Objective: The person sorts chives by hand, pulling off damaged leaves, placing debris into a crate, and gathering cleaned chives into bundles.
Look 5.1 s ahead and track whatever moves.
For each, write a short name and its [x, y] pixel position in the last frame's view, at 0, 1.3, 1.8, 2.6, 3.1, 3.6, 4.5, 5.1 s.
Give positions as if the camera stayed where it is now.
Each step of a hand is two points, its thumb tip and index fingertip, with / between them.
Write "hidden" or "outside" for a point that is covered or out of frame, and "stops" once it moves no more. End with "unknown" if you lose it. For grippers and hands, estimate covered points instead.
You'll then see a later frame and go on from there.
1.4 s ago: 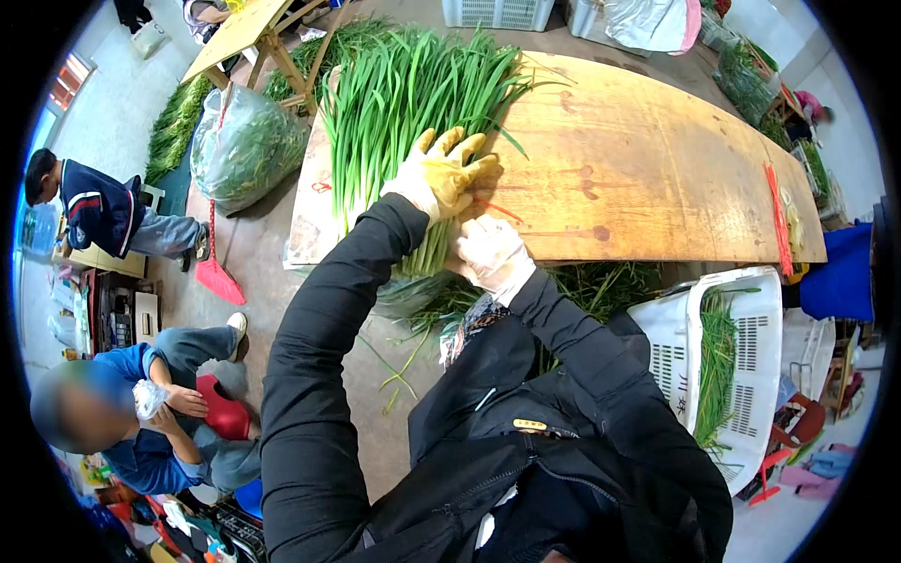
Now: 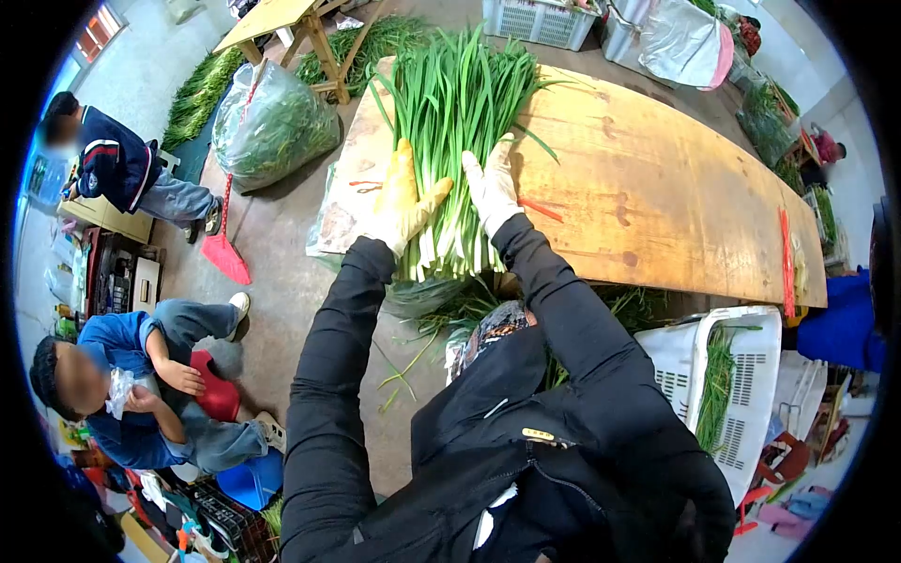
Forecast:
pile of cleaned chives: [453, 152] [459, 151] [452, 151] [456, 156] [505, 142] stops
pale wilted chive leaf: hidden hidden hidden hidden hidden [727, 457] [730, 448] [795, 423]
left hand: [447, 183]/[402, 141] [463, 226]/[410, 150] [417, 161]/[369, 138] [432, 160]/[396, 114] [522, 217]/[526, 183] [713, 379]/[723, 376] [717, 375]/[710, 374] [764, 344]/[761, 330]
right hand: [463, 156]/[512, 137] [515, 145]/[506, 152] [565, 165]/[552, 168] [505, 161]/[526, 151] [746, 350]/[741, 339] [683, 505]/[682, 505] [716, 455]/[709, 451] [779, 428]/[775, 419]

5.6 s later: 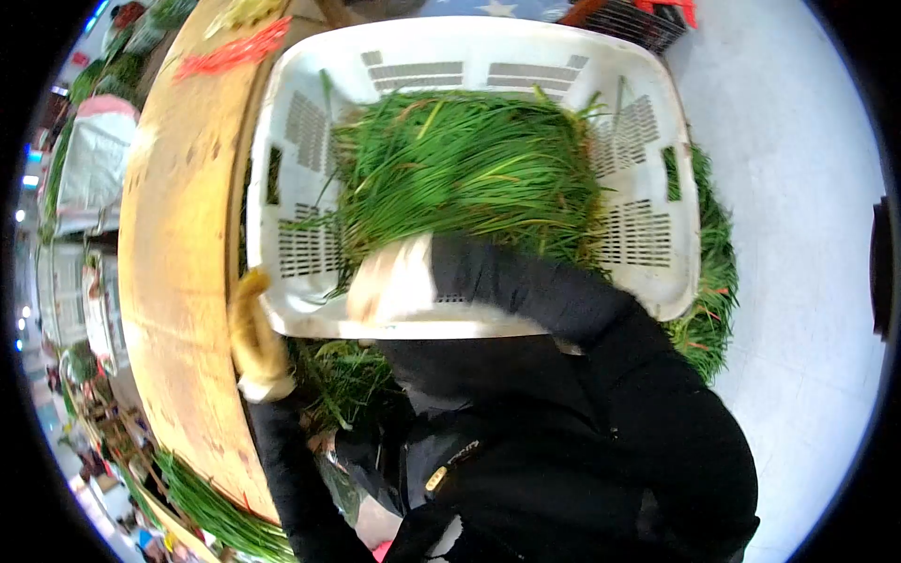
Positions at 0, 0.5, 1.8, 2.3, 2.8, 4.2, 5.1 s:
bunch of unsorted chives: [458, 190] [458, 190] [442, 213] [460, 173] [483, 180] hidden [182, 379]
left hand: [257, 306]/[252, 280] [287, 276]/[291, 262] [290, 285]/[291, 275] [404, 253]/[335, 203] [426, 212]/[416, 184] unknown
right hand: [372, 332]/[376, 320] [363, 214]/[355, 174] [368, 256]/[355, 240] [422, 176]/[398, 156] [451, 193]/[425, 159] unknown

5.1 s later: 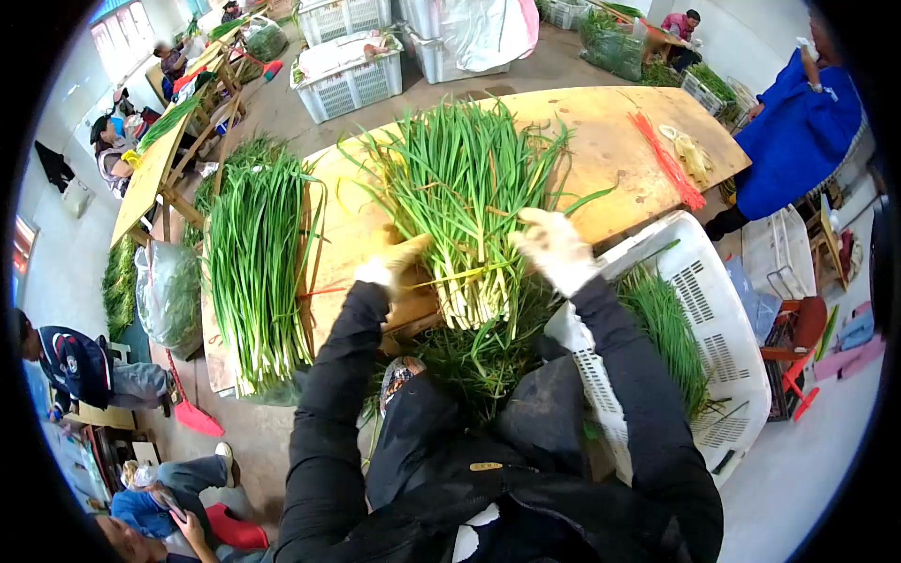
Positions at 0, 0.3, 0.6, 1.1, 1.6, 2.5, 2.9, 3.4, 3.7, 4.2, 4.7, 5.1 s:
bunch of unsorted chives: [465, 204] [471, 210] [475, 214] [473, 210] [473, 215] [473, 212] [475, 215] [475, 215] [476, 208] [479, 214] [468, 224] [524, 100]
handful of yellowed chive leaves: hidden hidden [402, 243] [395, 272] [385, 311] [370, 418] hidden hidden hidden hidden hidden hidden
left hand: [419, 237]/[399, 227] [457, 253]/[444, 236] [448, 260]/[442, 244] [422, 295]/[428, 288] [420, 317]/[428, 289] [394, 420]/[417, 431] [478, 396]/[466, 366] [439, 252]/[410, 231] [468, 259]/[407, 221] [376, 193]/[379, 210] [462, 182]/[464, 179] outside
right hand: [523, 241]/[534, 214] [528, 239]/[530, 208] [532, 245]/[541, 206] [499, 250]/[495, 221] [483, 273]/[477, 248] [466, 267]/[461, 215] [481, 237]/[488, 200] [540, 232]/[544, 219] [556, 224]/[561, 228] [610, 208]/[607, 219] [467, 189]/[465, 206] [508, 46]/[496, 2]

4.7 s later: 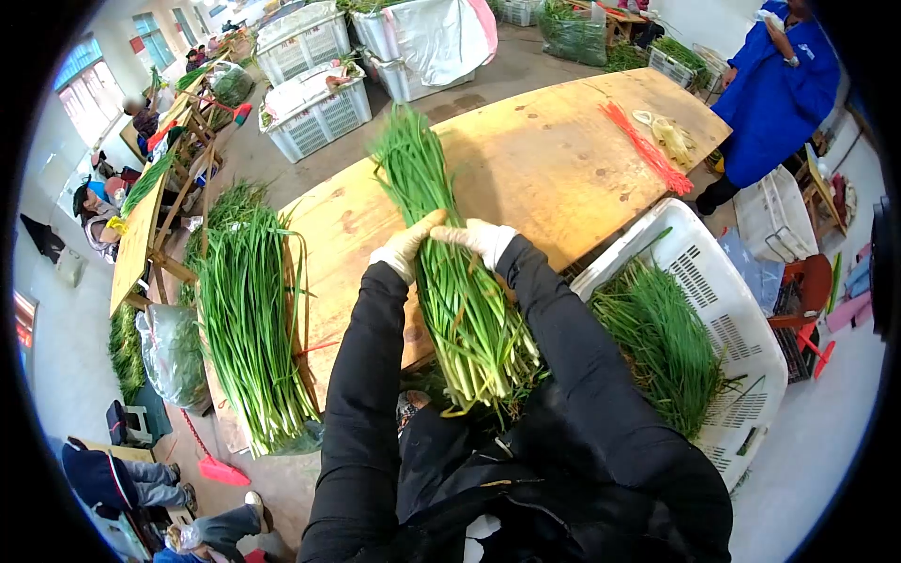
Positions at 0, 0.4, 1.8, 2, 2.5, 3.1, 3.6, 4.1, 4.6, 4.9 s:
bunch of unsorted chives: [448, 260] [456, 162] [417, 234] [558, 180] [732, 361] [720, 452] [719, 434] [693, 422] [692, 435] [692, 442]
loose green chive leaf: hidden hidden hidden hidden [486, 312] [486, 312] [499, 297] hidden hidden hidden
left hand: [434, 218]/[438, 212] [455, 26]/outside [499, 156]/[501, 19] [511, 312]/[452, 169] [458, 409]/[457, 404] [492, 407]/[491, 400] [515, 284]/[521, 255] [518, 441]/[554, 411] [532, 415]/[539, 394] [556, 436]/[565, 418]
right hand: [438, 228]/[442, 241] [426, 100]/[409, 42] [377, 72]/[362, 62] unknown

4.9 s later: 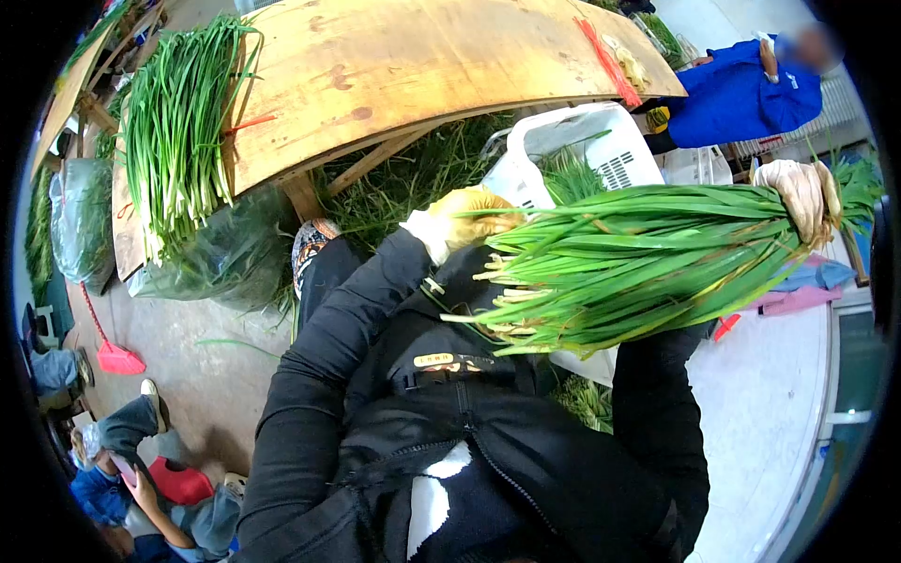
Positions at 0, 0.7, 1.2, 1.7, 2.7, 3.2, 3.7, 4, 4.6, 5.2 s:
bunch of unsorted chives: [655, 258] [655, 253] [669, 240] [672, 232] [651, 185] [615, 161] [609, 148] [611, 146] [610, 146] [627, 106]
left hand: [508, 235]/[519, 216] [497, 233]/[515, 227] [460, 210]/[441, 148] [401, 233]/[395, 215] [533, 295]/[541, 221] [490, 230]/[497, 174] [483, 206]/[491, 177] [503, 205]/[510, 160] [504, 199]/[510, 165] [439, 249]/[424, 174]
right hand: [840, 222]/[838, 238] [835, 214]/[834, 227] [833, 207]/[833, 217] [831, 201]/[833, 210] [766, 91]/[750, 76] [710, 61]/[694, 48] [715, 39]/[694, 29] [715, 39]/[693, 24] [725, 35]/[701, 21] [763, 30]/[752, 15]

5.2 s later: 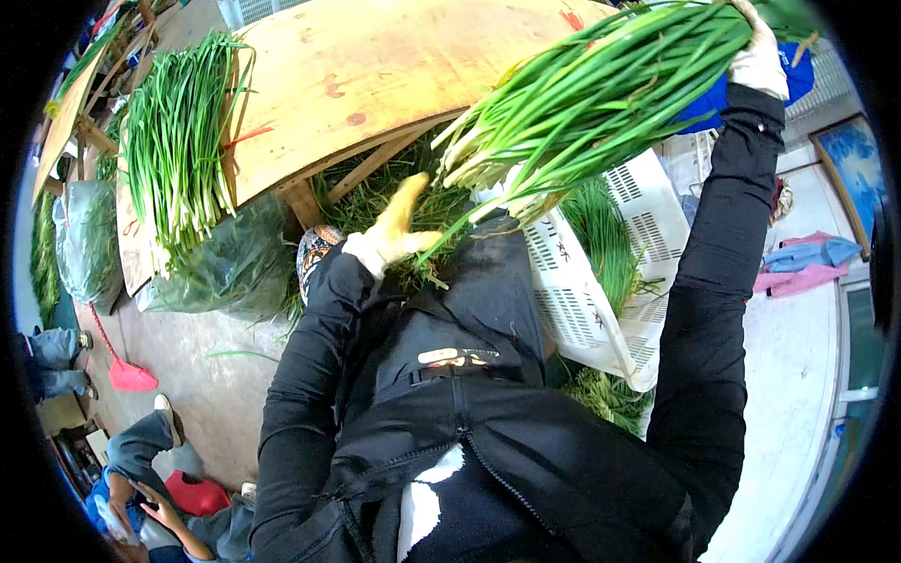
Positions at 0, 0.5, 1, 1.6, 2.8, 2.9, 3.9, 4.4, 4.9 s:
bunch of unsorted chives: [612, 91] [584, 64] [559, 65] [572, 53] [321, 105] [297, 113] [290, 176] [257, 219] [267, 213]
single chive stalk: hidden hidden hidden hidden hidden hidden [455, 117] [497, 100] hidden
left hand: [439, 247]/[420, 175] [405, 234]/[397, 222] [484, 195]/[480, 192] [436, 155]/[449, 167] [170, 30]/[195, 16] [138, 68]/[158, 49] [119, 144]/[136, 118] [74, 218]/[73, 183] [89, 178]/[92, 141]
right hand: [739, 3]/outside outside outside outside [466, 187]/[479, 79] [424, 264]/[415, 169] [460, 139]/[447, 148] [523, 176]/[518, 196] [390, 212]/[392, 173]

